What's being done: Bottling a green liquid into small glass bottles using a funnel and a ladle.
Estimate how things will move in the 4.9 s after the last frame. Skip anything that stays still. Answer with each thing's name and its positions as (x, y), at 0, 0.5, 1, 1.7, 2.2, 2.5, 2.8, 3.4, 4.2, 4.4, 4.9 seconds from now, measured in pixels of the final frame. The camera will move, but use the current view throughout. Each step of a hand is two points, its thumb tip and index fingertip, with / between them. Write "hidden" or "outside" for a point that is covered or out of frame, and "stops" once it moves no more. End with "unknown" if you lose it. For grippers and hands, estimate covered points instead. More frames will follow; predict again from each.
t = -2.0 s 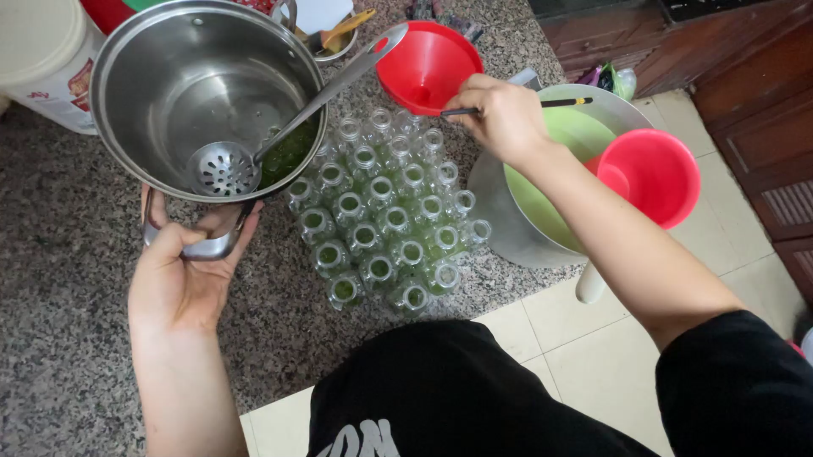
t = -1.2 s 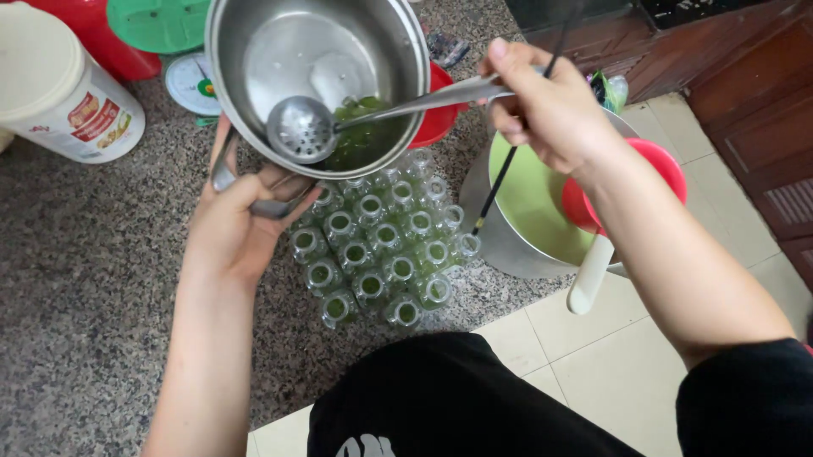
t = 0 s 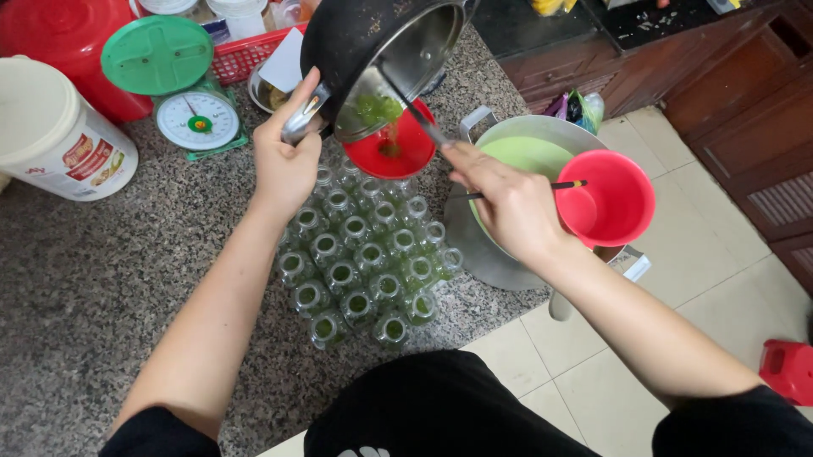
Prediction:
small steel pot: (384, 61) (376, 58) (320, 68) (73, 253) (58, 297) (47, 298) (53, 299) (53, 299) (53, 299) (53, 299) (65, 313)
slotted steel ladle: (404, 99) (407, 105) (377, 91) (72, 301) stops
black chopstick: (523, 190) (528, 196) (527, 181) (429, 75) (389, 89) (394, 95) (385, 93) (390, 88) (162, 331) (135, 336) (112, 317)
left hand: (315, 134)/(314, 73) (307, 140)/(311, 76) (288, 144)/(243, 100) (133, 337)/(73, 310) (128, 345)/(79, 343) (117, 342)/(94, 326) (171, 292)/(198, 280) (217, 259)/(248, 232) (156, 311)/(163, 297) (113, 310)/(147, 291) (118, 355)/(134, 339)
right hand: (458, 179)/(448, 151) (462, 181)/(452, 157) (490, 134)/(474, 111) outside/(450, 29) (395, 72)/(401, 84) (398, 73)/(407, 90) (382, 71)/(399, 92) (385, 76)/(403, 88) (261, 385)/(237, 358) (284, 371)/(269, 357) (309, 324)/(301, 313)

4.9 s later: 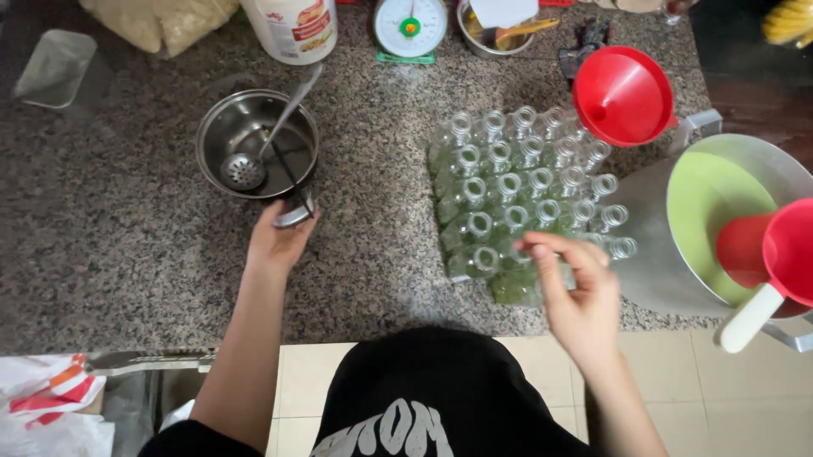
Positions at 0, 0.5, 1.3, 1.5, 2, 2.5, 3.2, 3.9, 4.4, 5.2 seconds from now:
small steel pot: (258, 146) (263, 169) (196, 79) hidden hidden hidden hidden hidden hidden hidden
black chopstick: (286, 168) (282, 208) hidden hidden hidden hidden hidden hidden hidden hidden
red dipper with white handle: (785, 254) (785, 254) (785, 254) (785, 254) outside outside (732, 205) (801, 211) outside outside
large aluminium stockpot: (718, 228) (718, 228) (718, 228) (718, 228) (718, 228) (718, 228) (718, 228) (718, 228) (718, 228) (779, 235)
left hand: (279, 201)/(291, 194) (271, 235)/(273, 227) (233, 182)/(239, 180) (357, 189)/(345, 182) (525, 219)/(533, 207) (434, 220)/(437, 206) (429, 216)/(412, 196) (430, 217)/(415, 199) (395, 209)/(383, 187) (753, 310)/(754, 304)
right hand: (533, 251)/(527, 239) (529, 218)/(524, 203) (675, 265)/(667, 254) (739, 291)/(747, 280) (758, 313)/(761, 316) outside (760, 275)/(748, 254) outside outside outside

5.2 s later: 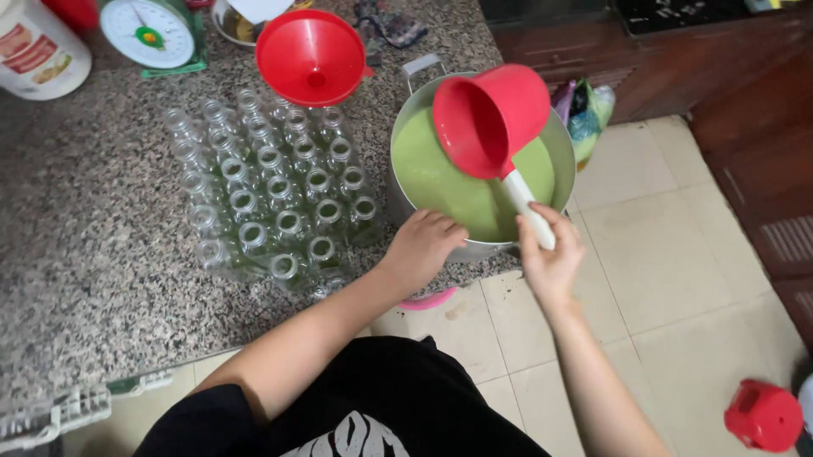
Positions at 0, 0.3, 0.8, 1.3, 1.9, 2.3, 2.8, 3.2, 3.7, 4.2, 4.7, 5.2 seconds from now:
red plastic funnel: (311, 57) (311, 57) (311, 57) (300, 64) (343, 102) (336, 83) (349, 77) stops
red dipper with white handle: (490, 119) (481, 125) (502, 116) (474, 123) (458, 118) (453, 116) (473, 109) (491, 113) (479, 173) (476, 180) stops
large aluminium stockpot: (481, 168) (488, 166) (464, 176) stops
bunch of small clear bottles: (273, 190) (273, 190) (273, 190) (273, 190) (273, 190) (273, 190) (273, 190) (273, 190) (269, 186) (266, 191) (276, 199) (289, 205)
small clear bottle: hidden hidden hidden (253, 260) (253, 260) (253, 260) (253, 260) (253, 260) (253, 260) (253, 260) (253, 260) (261, 280)
left hand: (455, 246)/(457, 240) (440, 240)/(437, 235) (140, 95)/(156, 87) (295, 93)/(305, 102) (331, 131)/(339, 135) (337, 124)/(350, 136) (214, 58)/(238, 78) (137, 133)/(148, 129) (172, 146)/(190, 136) (177, 145)/(207, 134) (185, 127)/(219, 128) (220, 128)/(258, 139)
right hand: (522, 219)/(532, 206) (490, 232)/(499, 220) (494, 229)/(505, 219) (471, 235)/(481, 227) (454, 236)/(462, 226) (448, 230)/(457, 221) (459, 232)/(459, 220) (480, 233)/(498, 220) (485, 296)/(492, 271) (465, 312)/(449, 281) (390, 292)/(374, 294) (366, 260)/(335, 274)

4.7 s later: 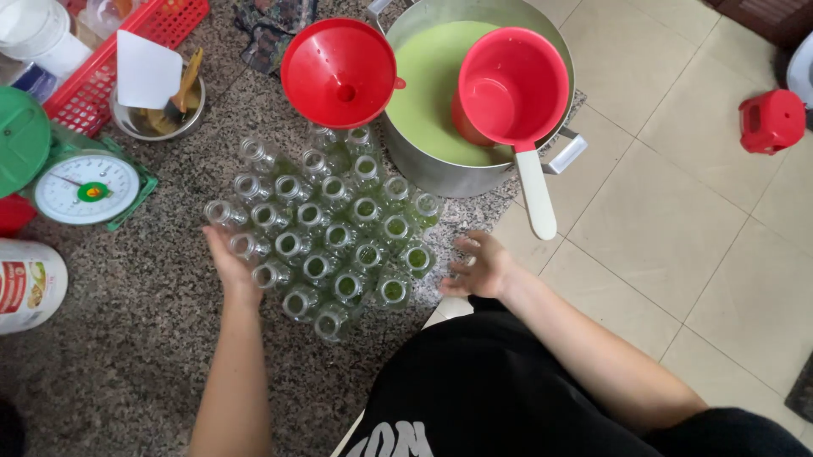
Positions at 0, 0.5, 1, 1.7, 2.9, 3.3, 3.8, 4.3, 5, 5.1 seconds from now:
bunch of small clear bottles: (323, 231) (334, 227) (340, 224) (338, 215) (350, 199) stops
small clear bottle: (391, 291) (389, 299) (396, 298) (401, 284) (401, 284) (414, 279) (458, 244) (437, 206) stops
small clear bottle: (330, 322) (330, 322) (330, 322) (330, 322) (330, 322) (405, 317) (419, 323) (422, 275) (471, 234) (478, 229)
small clear bottle: hidden (300, 306) (300, 306) (305, 295) (325, 275) stops
small clear bottle: (414, 259) (411, 263) (417, 262) (429, 239) (468, 179) stops
left hand: (201, 231)/(220, 212) (226, 210)/(258, 195) (237, 205)/(267, 187) (262, 287)/(268, 261) (301, 322)/(290, 307) (381, 321)/(340, 317) (415, 311)/(376, 315) (433, 274)/(394, 271) (456, 272)/(422, 256) (434, 279)/(407, 268)
right hand: (469, 232)/(453, 244) (435, 222)/(412, 253) (445, 223)/(419, 244) (438, 228)/(420, 238) (473, 220)/(458, 223) (417, 310)/(415, 255) (444, 263)/(443, 228) (430, 242)/(442, 222) (463, 253)/(476, 220) (469, 248)/(483, 217)

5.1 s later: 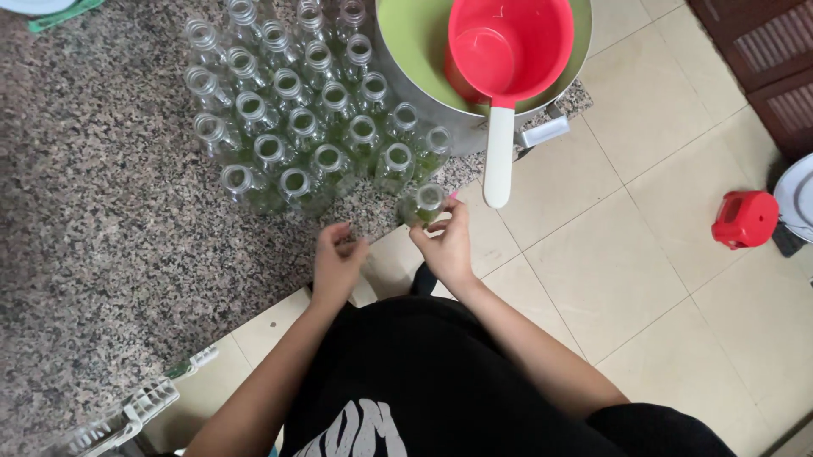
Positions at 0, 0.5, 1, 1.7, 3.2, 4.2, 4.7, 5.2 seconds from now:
small clear bottle: (424, 204) (432, 179) (430, 179) stops
small clear bottle: (299, 190) (299, 190) (299, 190) (309, 187) (386, 229) (402, 210) stops
small clear bottle: (245, 187) (245, 187) (245, 187) (245, 187) (329, 234) (367, 191) stops
left hand: (368, 244)/(346, 223) (411, 216)/(385, 178) (414, 218)/(378, 179) (328, 216)/(288, 191) (342, 255)/(311, 217) (366, 212)/(347, 187) (351, 209)/(343, 195) (382, 202)/(343, 180)
right hand: (412, 226)/(439, 203) (421, 203)/(446, 183) (417, 204)/(444, 187) (388, 246)/(392, 237) (385, 242)/(399, 216) (389, 229)/(423, 209) stops

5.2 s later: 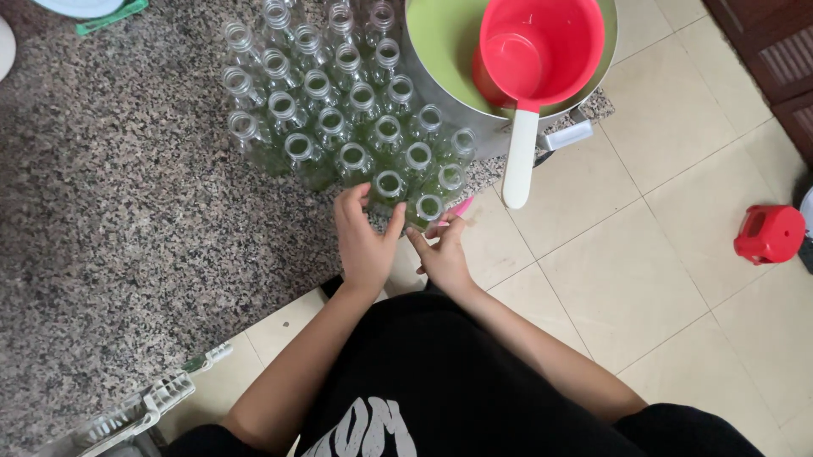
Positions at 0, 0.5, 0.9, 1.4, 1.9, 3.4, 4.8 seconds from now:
left hand: (401, 208)/(363, 185) (391, 213)/(355, 188) (383, 204)/(343, 180) (312, 161)/(326, 150) (287, 44)/(284, 5) (316, 17)/outside outside
right hand: (409, 233)/(441, 218) (405, 229)/(437, 214) (395, 224)/(443, 190) (423, 245)/(473, 213) (408, 262)/(436, 242) (390, 236)/(426, 206) (378, 242)/(403, 212)

